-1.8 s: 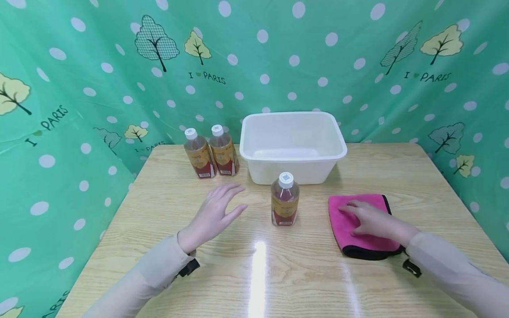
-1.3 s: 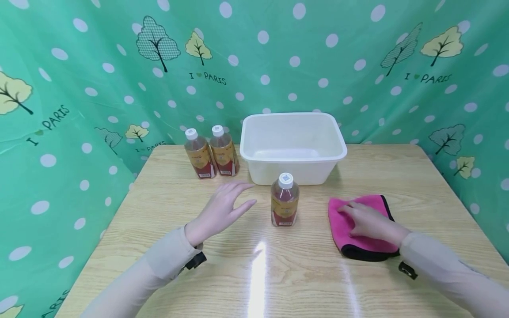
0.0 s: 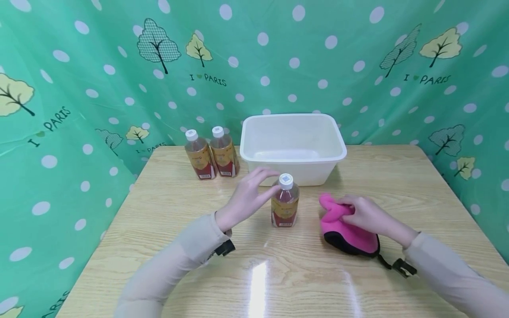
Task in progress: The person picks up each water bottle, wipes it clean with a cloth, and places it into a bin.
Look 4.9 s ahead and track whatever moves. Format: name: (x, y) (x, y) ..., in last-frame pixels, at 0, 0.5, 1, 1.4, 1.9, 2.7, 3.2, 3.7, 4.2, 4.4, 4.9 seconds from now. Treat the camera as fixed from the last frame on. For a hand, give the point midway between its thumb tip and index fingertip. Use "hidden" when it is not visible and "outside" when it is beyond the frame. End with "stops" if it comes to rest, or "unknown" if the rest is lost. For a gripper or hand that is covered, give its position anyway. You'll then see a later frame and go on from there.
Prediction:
pink cloth with black trim: (346, 230) (334, 221) (324, 212) (316, 209) (311, 209) (310, 214) (316, 222) (317, 227) (317, 226) (315, 220) (314, 210)
left hand: (277, 182) (286, 181) (287, 183) stops
right hand: (338, 212) (329, 201) (318, 193) (310, 190) (303, 191) (305, 195) (303, 203) (303, 212) (304, 207) (305, 201) (305, 191)

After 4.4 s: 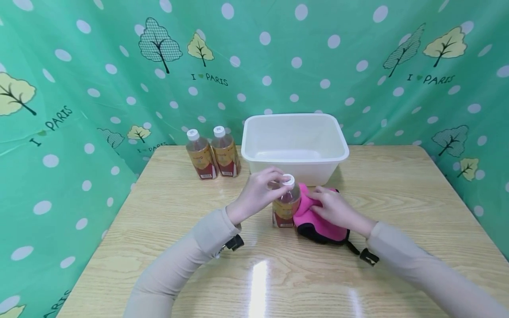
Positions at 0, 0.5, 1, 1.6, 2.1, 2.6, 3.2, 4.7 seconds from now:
pink cloth with black trim: (317, 221) (315, 210) (315, 212) (316, 222) (318, 227) (316, 225) (313, 212) (313, 219)

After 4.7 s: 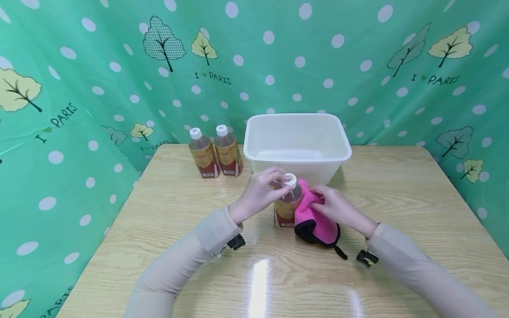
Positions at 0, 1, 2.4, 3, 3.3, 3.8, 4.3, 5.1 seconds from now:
pink cloth with black trim: (315, 219) (319, 229) (326, 227) (326, 227) (326, 228) (326, 227) (325, 225) (313, 213)
right hand: (307, 199) (304, 212) (320, 210) (320, 210) (321, 209) (321, 210) (320, 207) (309, 194)

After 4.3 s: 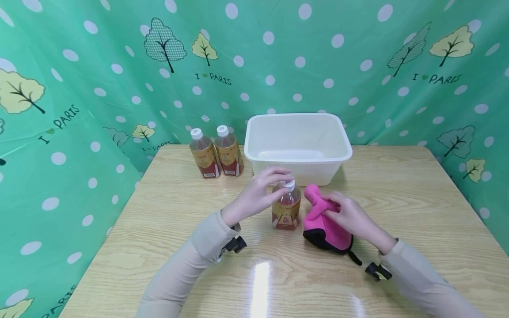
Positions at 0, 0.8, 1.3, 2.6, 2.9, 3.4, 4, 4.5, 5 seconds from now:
pink cloth with black trim: (325, 225) (313, 213) (308, 214) (318, 233) (316, 231) (312, 216) (311, 217) (312, 223) (317, 231)
right hand: (320, 207) (310, 194) (309, 196) (303, 213) (305, 206) (309, 197) (308, 197) (305, 202) (304, 209)

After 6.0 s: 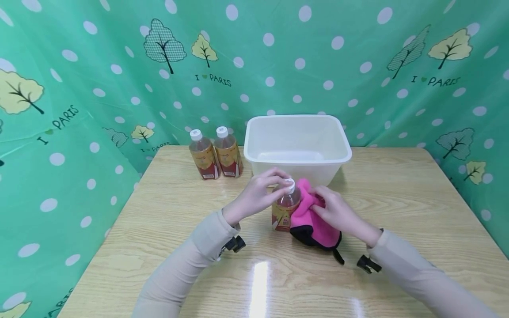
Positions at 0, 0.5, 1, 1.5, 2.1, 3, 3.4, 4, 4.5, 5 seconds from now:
pink cloth with black trim: (313, 221) (311, 219) (313, 225) (317, 234) (319, 235) (325, 234) (326, 234) (324, 233) (318, 226) (309, 218)
right hand: (308, 202) (307, 202) (305, 205) (304, 213) (305, 215) (317, 214) (319, 214) (318, 213) (314, 207) (309, 199)

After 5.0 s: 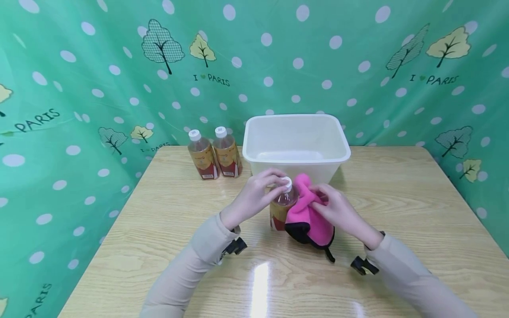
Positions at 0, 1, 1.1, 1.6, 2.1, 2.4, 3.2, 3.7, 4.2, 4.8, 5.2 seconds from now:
pink cloth with black trim: (309, 217) (306, 223) (307, 225) (314, 234) (314, 236) (309, 227) (305, 219) (309, 227) (315, 236) (311, 231) (307, 221)
right hand: (308, 199) (304, 203) (303, 205) (301, 213) (300, 215) (303, 208) (305, 202) (301, 208) (300, 215) (301, 211) (305, 203)

